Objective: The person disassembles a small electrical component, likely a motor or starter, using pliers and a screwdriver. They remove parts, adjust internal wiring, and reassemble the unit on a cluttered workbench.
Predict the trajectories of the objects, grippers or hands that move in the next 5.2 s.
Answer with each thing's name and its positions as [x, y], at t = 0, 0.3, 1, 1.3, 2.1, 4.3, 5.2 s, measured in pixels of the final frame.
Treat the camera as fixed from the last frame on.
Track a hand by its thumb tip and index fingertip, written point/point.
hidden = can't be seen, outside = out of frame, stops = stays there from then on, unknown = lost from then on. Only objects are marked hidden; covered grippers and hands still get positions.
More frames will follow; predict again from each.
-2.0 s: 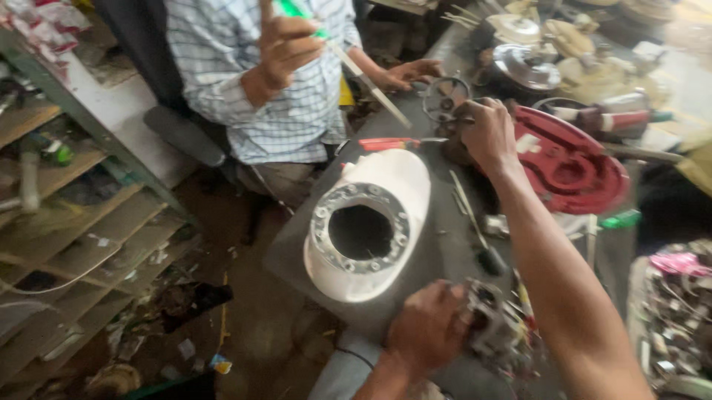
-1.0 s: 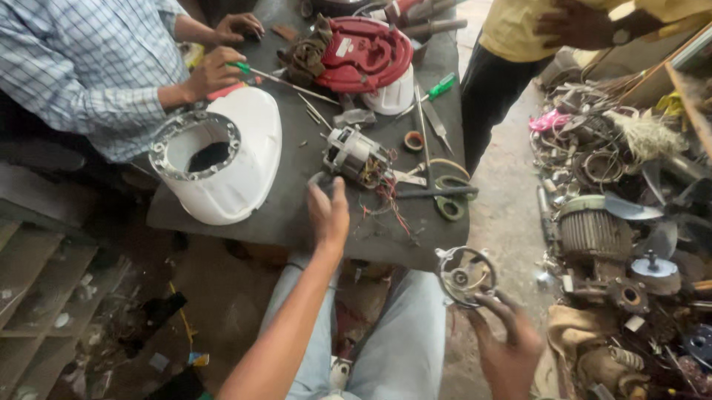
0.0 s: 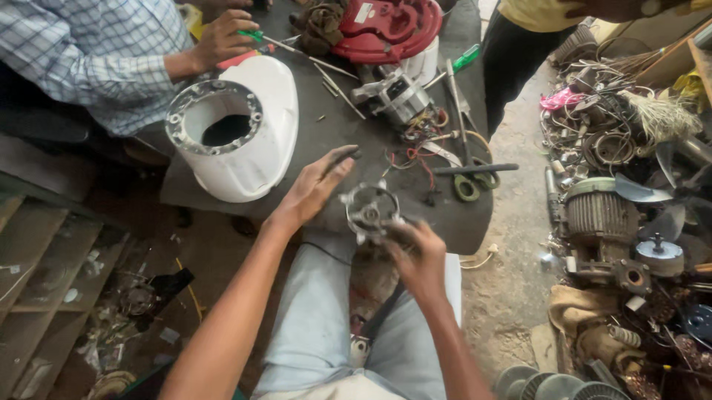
round metal motor end bracket: [372, 211] [355, 184] [356, 187] [356, 187] [350, 184] [346, 174] [348, 180]
red-handled pliers: [239, 59] [239, 59] [239, 59] [239, 59] [239, 59] hidden [372, 168]
left hand: [349, 166]/[351, 148] [359, 219]/[341, 144] [363, 213]/[353, 152] [362, 212]/[348, 152] [356, 212]/[346, 153] [362, 196]/[334, 151] [359, 199]/[339, 152]
right hand: [387, 243]/[392, 223] [366, 211]/[382, 175] [371, 216]/[386, 178] [374, 217]/[386, 178] [384, 167]/[386, 151] unknown

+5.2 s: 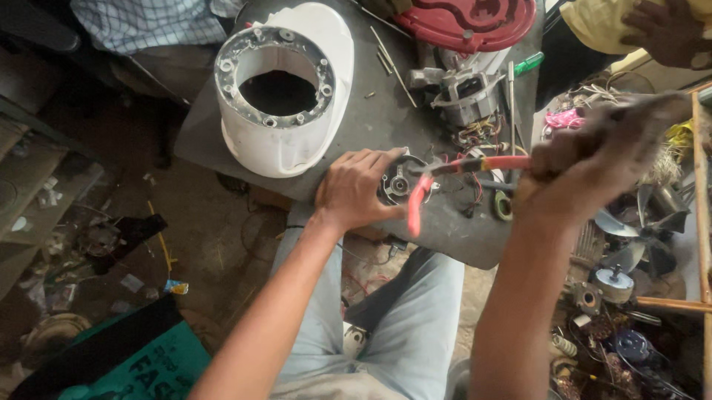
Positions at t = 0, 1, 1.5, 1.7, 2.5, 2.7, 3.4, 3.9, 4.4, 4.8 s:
red-handled pliers: [443, 180] [445, 187] [433, 188] [445, 184] [447, 180] [448, 188] [447, 216] [454, 221] [461, 197] [470, 212]
left hand: [411, 205]/[401, 148] [416, 212]/[412, 165] [411, 222]/[403, 143] [409, 225]/[404, 146] [414, 218]/[404, 145] [417, 217]/[403, 144] [422, 209]/[400, 144] [422, 205]/[396, 149] [423, 209]/[398, 146] [422, 211]/[396, 145]
right hand: [665, 118]/[611, 137] [454, 173]/[496, 169] [460, 198]/[496, 172] [488, 190]/[505, 163] [465, 182]/[482, 158] [474, 186]/[490, 166] [472, 214]/[491, 209] [483, 214]/[503, 205] [480, 203]/[493, 188] [495, 211]/[502, 190]

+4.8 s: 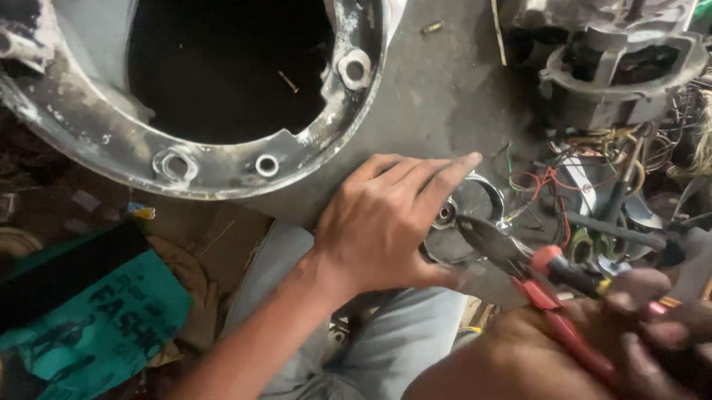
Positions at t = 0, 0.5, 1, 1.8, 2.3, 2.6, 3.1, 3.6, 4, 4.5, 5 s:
round metal motor end bracket: [458, 218] [456, 219] [456, 217] [458, 210] [460, 211] [463, 222] [465, 230] [463, 222] [467, 224] [459, 213] [435, 197]
red-handled pliers: [553, 289] [528, 267] [505, 280] [512, 292] [530, 276] [521, 277] [546, 261] [557, 254] [611, 295] [591, 174] [481, 158]
left hand: [483, 294]/[466, 151] [479, 286]/[467, 148] [488, 287]/[465, 146] [482, 271]/[456, 153] [492, 275]/[463, 147] [486, 277]/[466, 149] [470, 291]/[475, 157] [484, 287]/[468, 148] [485, 284]/[473, 151] [466, 273]/[470, 140] [442, 258]/[453, 140]
right hand: [612, 327]/[645, 302] [614, 345]/[633, 297] [539, 327]/[598, 300] [532, 305]/[580, 280] [581, 314]/[637, 286] [606, 345]/[643, 336] outside/[711, 335] outside/[695, 321] outside outside/[711, 238] [529, 239]/[565, 232]

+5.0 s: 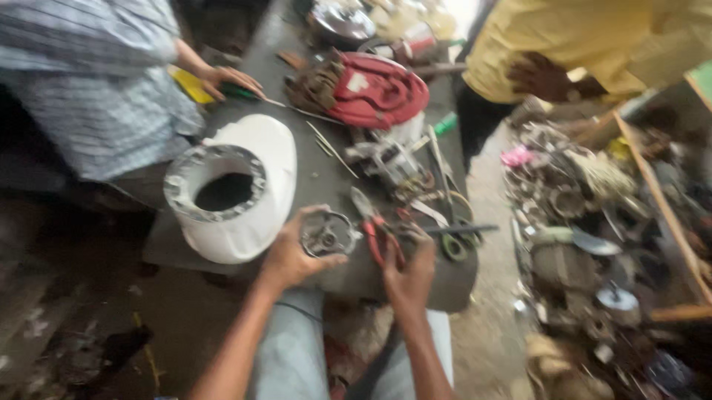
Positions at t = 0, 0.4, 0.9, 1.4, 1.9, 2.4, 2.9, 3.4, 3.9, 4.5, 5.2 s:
round metal motor end bracket: [327, 234] [327, 234] [328, 232] [323, 233] [312, 238] [314, 241] [320, 246] [319, 248] stops
small yellow screwdriver with red cap: hidden hidden hidden hidden hidden hidden [431, 244] [351, 256] [341, 256] [343, 261] [347, 258]
left hand: [344, 262]/[324, 209] [348, 258]/[318, 204] [347, 254]/[321, 205] [339, 249]/[316, 198] [326, 249]/[305, 203] [332, 263]/[306, 212] [334, 270]/[318, 221] [333, 270]/[316, 222] [328, 269]/[312, 223] stops
right hand: [390, 242]/[405, 232] [425, 201]/[432, 193] [433, 188]/[433, 170] [426, 197]/[431, 180] [410, 201]/[416, 184] [418, 194]/[436, 183] [433, 257]/[441, 241] [341, 270]/[347, 256] [327, 267]/[331, 252] [323, 265]/[322, 250] [325, 265]/[324, 251]

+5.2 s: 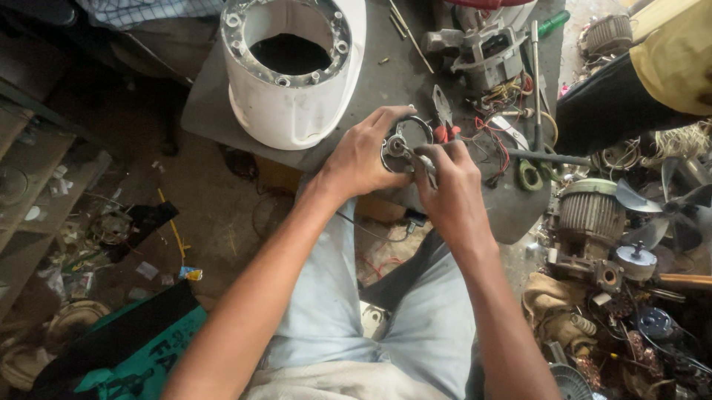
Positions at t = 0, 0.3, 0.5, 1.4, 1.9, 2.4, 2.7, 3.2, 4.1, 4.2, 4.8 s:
red-handled pliers: [446, 126] [446, 126] [446, 126] [446, 126] [446, 126] [446, 126] [446, 126] [464, 184] [440, 196] stops
small yellow screwdriver with red cap: [426, 164] [417, 161] [418, 160] [473, 153] [470, 137] stops
left hand: [411, 175]/[411, 106] [410, 177]/[413, 115] [410, 177]/[413, 116] [422, 180]/[416, 111] [425, 179]/[419, 107] [424, 178]/[416, 107] [421, 179]/[415, 107] [417, 182]/[420, 118] [410, 187]/[416, 125] [414, 191]/[416, 127] [411, 187]/[416, 120]
right hand: [417, 165]/[420, 147] [412, 164]/[419, 151] [413, 163]/[419, 150] [479, 156]/[488, 150] [457, 182]/[478, 163] [479, 153]/[500, 136] [448, 182]/[475, 155] [466, 220]/[467, 195] [466, 219]/[445, 200] [468, 216]/[446, 203] [468, 216]/[439, 199]

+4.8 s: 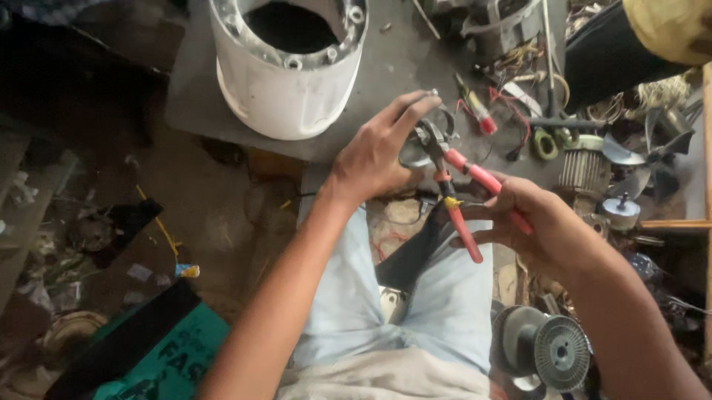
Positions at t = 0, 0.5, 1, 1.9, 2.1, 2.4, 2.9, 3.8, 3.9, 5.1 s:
round metal motor end bracket: [424, 133] [425, 135] [424, 135] [431, 141] stops
red-handled pliers: [457, 178] [455, 178] [450, 184] [477, 157] [474, 155] [463, 168] [463, 180] [447, 192] [448, 191] [453, 188]
left hand: [429, 170]/[436, 98] [439, 175]/[437, 103] [440, 182]/[420, 97] [446, 167]/[434, 104] [447, 168]/[436, 105] [446, 171]/[431, 101] [448, 178]/[431, 101] [449, 184]/[440, 105] [449, 183]/[440, 104] [445, 177]/[431, 97]
right hand: [498, 199]/[458, 180] [484, 196]/[452, 177] [471, 202]/[450, 183] [520, 155]/[528, 162] [514, 162]/[525, 168] [494, 188]/[475, 180] [492, 201]/[455, 188] [459, 223]/[447, 194] [458, 226]/[447, 197] [468, 210]/[456, 196]

